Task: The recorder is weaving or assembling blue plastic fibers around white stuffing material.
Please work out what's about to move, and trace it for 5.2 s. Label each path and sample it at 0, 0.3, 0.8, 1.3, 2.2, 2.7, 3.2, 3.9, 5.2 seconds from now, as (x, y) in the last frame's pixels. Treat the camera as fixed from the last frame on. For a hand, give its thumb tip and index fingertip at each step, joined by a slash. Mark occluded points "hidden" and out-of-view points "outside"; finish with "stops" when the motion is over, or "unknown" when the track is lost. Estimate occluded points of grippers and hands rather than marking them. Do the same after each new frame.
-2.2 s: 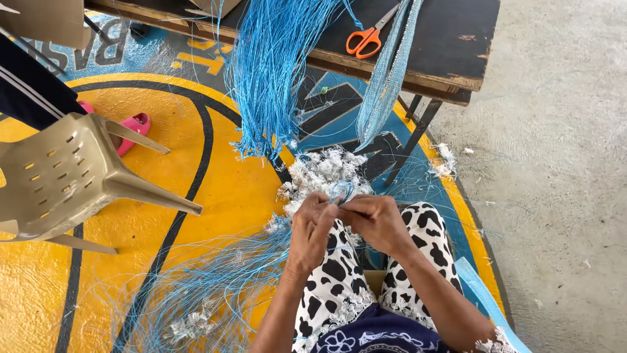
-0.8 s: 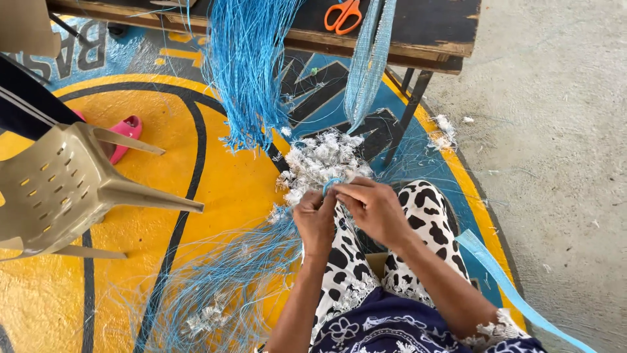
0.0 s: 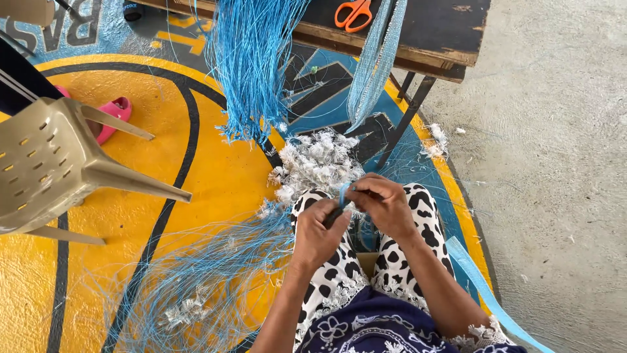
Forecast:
bunch of thin blue fibers: (343, 194) (340, 199) (352, 188) (352, 195) (354, 85) (212, 170) (200, 258) (240, 255) hidden
light blue woven strip: (386, 57) (386, 57) (386, 57) (386, 57) (386, 57) (386, 57) (386, 57) (386, 57) (444, 59)
light blue woven strip: (368, 54) (368, 54) (368, 54) (368, 54) (368, 54) hidden hidden hidden (369, 35)
left hand: (345, 211)/(346, 211) (337, 217)/(337, 208) (331, 211)/(337, 207) (334, 194)/(342, 192) (242, 131)/(249, 118) (53, 266)/(48, 261) outside (206, 328)/(203, 321) (387, 140)/(363, 118)
right hand: (349, 196)/(348, 197) (350, 192)/(348, 192) (368, 165)/(364, 168) (383, 150)/(373, 152) unknown

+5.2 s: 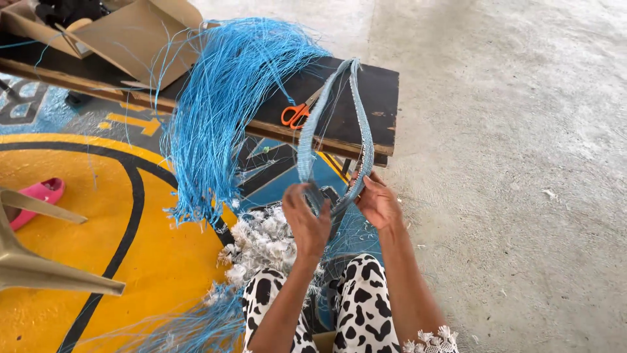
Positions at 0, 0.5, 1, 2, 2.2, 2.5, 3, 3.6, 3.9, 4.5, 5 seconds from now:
light blue woven strip: (366, 142) (383, 162) (372, 167) (352, 158) (348, 158) (354, 162) (357, 153) (355, 152) (376, 174) (358, 241) (290, 256)
light blue woven strip: (311, 123) (282, 123) (294, 122) (278, 126) stops
left hand: (330, 203)/(309, 184) (287, 192)/(270, 185) (286, 194)/(270, 177) (328, 221)/(317, 216) (336, 239)/(326, 228) (332, 237)/(328, 234) (338, 223)/(322, 205) (324, 235)/(322, 240) (275, 289)/(277, 290) (264, 266)/(259, 268) (277, 254)/(279, 254)
right hand: (365, 178)/(362, 170) (388, 187)/(377, 186) (377, 187)/(367, 192) (349, 202)/(336, 201) (348, 203)/(332, 200) (356, 201)/(355, 221) (346, 196)/(337, 201) (353, 159)/(348, 165) (405, 110)/(404, 113) (438, 234)/(447, 246) (289, 260)/(285, 257)

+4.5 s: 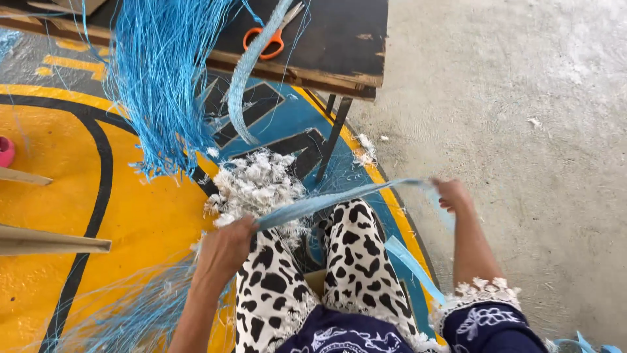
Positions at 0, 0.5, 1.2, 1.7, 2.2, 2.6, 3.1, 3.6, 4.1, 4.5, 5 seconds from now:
light blue woven strip: (353, 193) (282, 214) (276, 216) (265, 234) (281, 241) (280, 251) (280, 245) (278, 250) (286, 264) (291, 259) (283, 260)
left hand: (254, 226)/(249, 229) (268, 213)/(270, 212) (281, 217)/(288, 214) (280, 232)/(280, 224) (284, 238)/(287, 234) (262, 236)/(270, 230) (273, 244)/(274, 241) (267, 241)/(265, 236) (265, 243)/(264, 241) (287, 248)/(286, 246) (255, 238)/(258, 234)
right hand: (435, 180)/(444, 191) (281, 219)/(276, 215) (293, 229)/(286, 238) (289, 243)/(281, 251) (286, 217)/(274, 222) (291, 208)/(285, 221) (273, 227)/(271, 225) (272, 238)/(274, 236) (284, 231)/(284, 231) (282, 224)/(279, 227) (300, 203)/(295, 218)

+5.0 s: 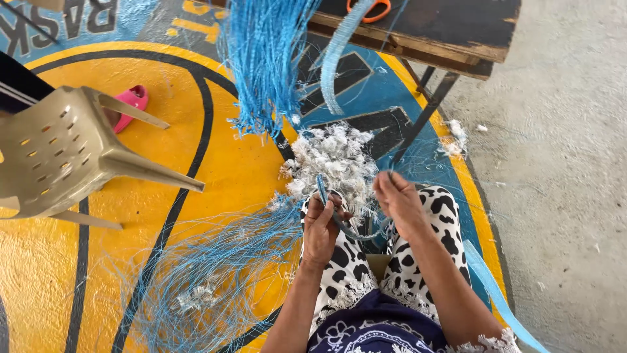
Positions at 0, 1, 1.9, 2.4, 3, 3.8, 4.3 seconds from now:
light blue woven strip: (355, 230) (349, 219) (347, 229) (349, 228) (352, 243) (368, 255) (370, 253)
left hand: (331, 204)/(334, 201) (339, 199)/(340, 198) (339, 200)/(338, 200) (336, 196)/(341, 196) (308, 206)/(328, 212) (369, 196)/(366, 178) (371, 187)/(370, 182)
right hand: (381, 178)/(373, 192) (347, 209)/(348, 213) (353, 190)/(347, 192) (359, 173)/(354, 182) outside (375, 225)/(373, 212) (377, 192)/(364, 195)

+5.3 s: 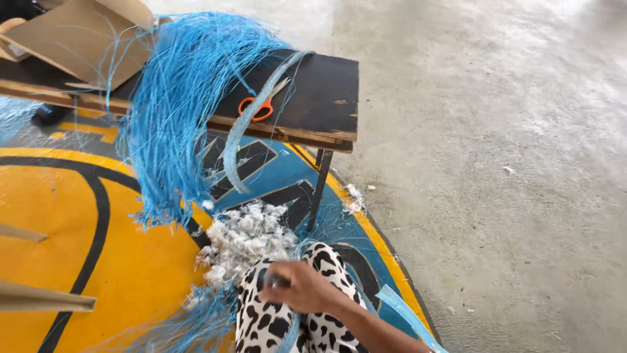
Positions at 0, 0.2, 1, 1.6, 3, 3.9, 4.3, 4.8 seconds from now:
light blue woven strip: (292, 329) (296, 287) (258, 278) (253, 275) (282, 290) (294, 229) (262, 228) (283, 226)
left hand: outside/(240, 332) outside/(250, 347) (241, 264)/(244, 253) (236, 267)/(232, 258) (267, 287)/(265, 283) (299, 231)/(289, 215) (222, 174)/(241, 192) outside
right hand: (264, 292)/(269, 294) outside/(240, 345) (269, 265)/(259, 268) (255, 290)/(255, 287) (283, 238)/(282, 247) (299, 167)/(269, 204) (266, 234)/(260, 217) (299, 234)/(304, 219)

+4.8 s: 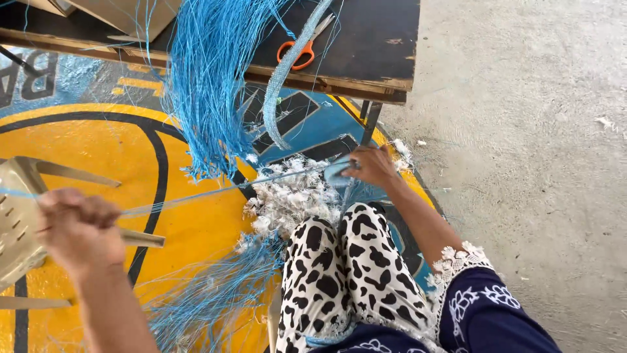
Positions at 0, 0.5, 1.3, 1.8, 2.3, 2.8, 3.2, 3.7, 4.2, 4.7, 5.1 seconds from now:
light blue woven strip: (328, 172) (343, 206) (279, 196) (297, 205) (304, 203) (309, 207) (306, 207) (309, 199) (328, 203) (319, 207) (334, 195)
right hand: (345, 179)/(351, 164) (365, 184)/(372, 177) (289, 202)/(285, 199) (310, 195)/(301, 198) (319, 200)/(314, 192) (320, 190)/(314, 188) (299, 211)/(298, 203) (303, 194)/(304, 191) (327, 165)/(322, 152) (334, 195)/(319, 192) (358, 192)/(354, 202)

